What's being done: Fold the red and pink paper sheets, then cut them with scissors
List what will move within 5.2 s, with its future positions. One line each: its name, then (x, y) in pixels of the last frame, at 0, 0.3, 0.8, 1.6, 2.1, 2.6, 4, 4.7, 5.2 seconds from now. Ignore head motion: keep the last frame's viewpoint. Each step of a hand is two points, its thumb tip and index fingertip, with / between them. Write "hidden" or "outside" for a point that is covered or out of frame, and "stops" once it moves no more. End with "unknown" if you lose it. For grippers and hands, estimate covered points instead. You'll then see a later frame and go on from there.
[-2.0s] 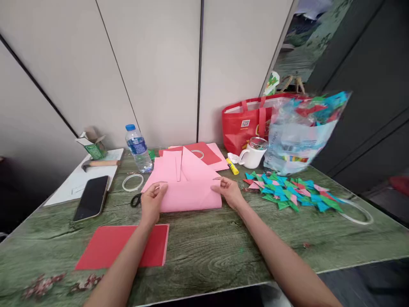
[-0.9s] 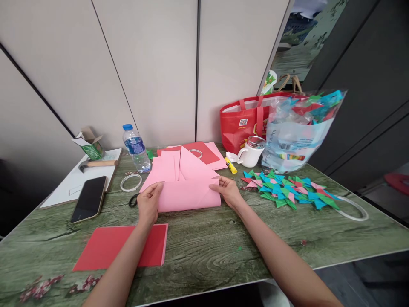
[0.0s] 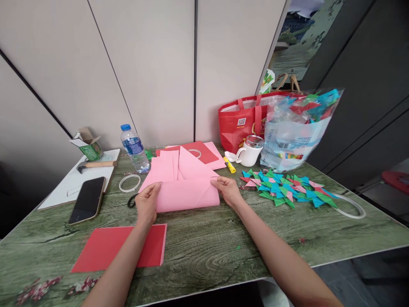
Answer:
pink paper sheet: (187, 194) (188, 195) (188, 194) (194, 212) (193, 234) (192, 234) (193, 238) stops
left hand: (161, 185)/(160, 183) (161, 185)/(160, 182) (161, 185)/(161, 183) (165, 202)/(163, 206) (159, 228)/(162, 231) (160, 226)/(165, 224) (185, 233)/(191, 220) (195, 254)/(193, 220) (197, 264)/(192, 219)
right hand: (212, 182)/(212, 181) (212, 182)/(211, 182) (213, 180)/(211, 180) (215, 191)/(216, 195) (217, 210)/(215, 210) (212, 211)/(209, 213) (198, 217)/(198, 212) (194, 246)/(194, 243) (200, 256)/(202, 253)

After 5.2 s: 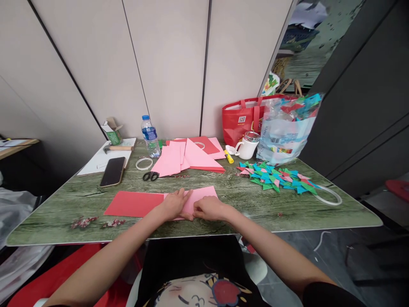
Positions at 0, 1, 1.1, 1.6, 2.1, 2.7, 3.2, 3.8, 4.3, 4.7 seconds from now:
pink paper sheet: (192, 203) (192, 203) (192, 203) (191, 203) (187, 203) (186, 202) (186, 204) (182, 192) (171, 142) (175, 138)
left hand: (193, 220)/(192, 191) (190, 221)/(191, 191) (189, 222)/(191, 192) (184, 224)/(188, 196) (173, 227)/(183, 198) (172, 226)/(181, 198) (171, 227)/(181, 198) (164, 188)/(166, 178) (160, 152)/(162, 153) (172, 159)/(170, 156)
right hand: (195, 214)/(197, 214) (218, 209)/(219, 211) (218, 209)/(219, 211) (218, 209)/(220, 212) (219, 209)/(220, 211) (201, 218)/(200, 221) (219, 215)/(216, 218) (213, 195)/(210, 196) (183, 159)/(179, 159) (212, 163)/(213, 157)

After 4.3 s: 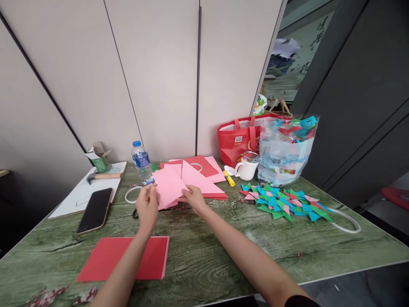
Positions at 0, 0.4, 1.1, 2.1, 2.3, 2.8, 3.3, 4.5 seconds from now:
pink paper sheet: (169, 184) (174, 174) stops
pink paper sheet: (197, 180) (196, 181) (201, 176) (184, 199) (186, 201) (187, 205) (196, 211) (188, 189)
left hand: (156, 188)/(158, 187) (170, 193)/(167, 188) (177, 196)/(173, 190) (164, 190)/(161, 181) (167, 192)/(163, 183) (173, 195)/(170, 184) (180, 204)/(180, 201) (176, 205)/(179, 201)
right hand: (182, 189)/(178, 189) (215, 191)/(215, 182) (224, 185)/(224, 184) (213, 199)/(210, 187) (212, 201)/(208, 192) (204, 219)/(199, 206) (217, 188)/(215, 185) (216, 205)/(210, 194)

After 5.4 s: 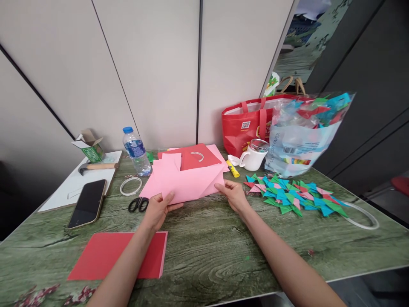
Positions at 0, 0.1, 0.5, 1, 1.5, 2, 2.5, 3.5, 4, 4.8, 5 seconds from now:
pink paper sheet: (190, 184) (190, 184) (191, 186) (194, 195) (193, 197) stops
left hand: (175, 193)/(177, 193) (175, 193)/(176, 194) (174, 194)/(173, 198) (178, 196)/(166, 176) (170, 190)/(169, 186) (169, 190)/(165, 187) stops
right hand: (217, 186)/(217, 186) (216, 186)/(218, 188) (214, 193)/(215, 180) (218, 184)/(222, 173) (215, 187)/(218, 180) (214, 186)/(214, 183) (214, 187)/(213, 184) (217, 183)/(215, 184) (217, 184)/(217, 183) stops

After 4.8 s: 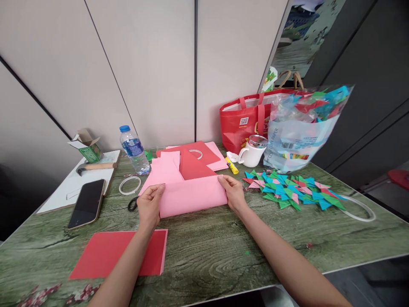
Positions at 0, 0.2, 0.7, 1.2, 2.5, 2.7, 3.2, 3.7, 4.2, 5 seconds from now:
pink paper sheet: (192, 196) (192, 196) (193, 196) (194, 197) (194, 223) stops
left hand: (164, 187)/(164, 186) (164, 187)/(164, 186) (165, 187)/(164, 186) (168, 188)/(166, 187) (165, 214)/(164, 219) (163, 213)/(164, 215) (167, 210)/(169, 210) (180, 216)/(180, 208) (186, 213)/(190, 212) (199, 250)/(194, 214)
right hand: (219, 178)/(217, 178) (219, 178)/(217, 178) (219, 178)/(218, 175) (218, 178)/(219, 178) (218, 203)/(216, 203) (216, 201)/(215, 201) (211, 201)/(208, 205) (198, 209)/(205, 199) (198, 205)/(204, 198) (195, 242)/(197, 240)

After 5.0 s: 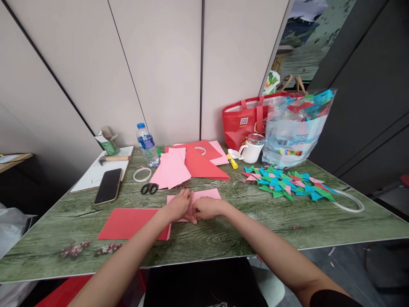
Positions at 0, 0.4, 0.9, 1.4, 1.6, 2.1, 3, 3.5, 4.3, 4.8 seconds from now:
pink paper sheet: (194, 204) (194, 206) (196, 206) (195, 207) (195, 207) (194, 207) (185, 207) (175, 163) stops
red paper sheet folded into a triangle: (202, 166) (202, 166) (202, 166) (202, 166) (202, 166) (202, 166) (202, 166) (202, 166) (202, 166) (209, 153)
left hand: (199, 225)/(196, 198) (200, 224)/(197, 194) (202, 220)/(194, 193) (194, 224)/(191, 196) (188, 228)/(192, 200) (177, 233)/(187, 206) (165, 190)/(167, 185) (154, 171)/(154, 169) (174, 182)/(177, 174) (174, 176)/(172, 166)
right hand: (196, 218)/(197, 219) (205, 218)/(204, 219) (229, 214)/(228, 218) (229, 215)/(229, 220) (229, 215)/(229, 220) (229, 215)/(231, 220) (216, 196)/(211, 197) (191, 169)/(188, 166) (215, 174)/(216, 166) (230, 162)/(226, 164)

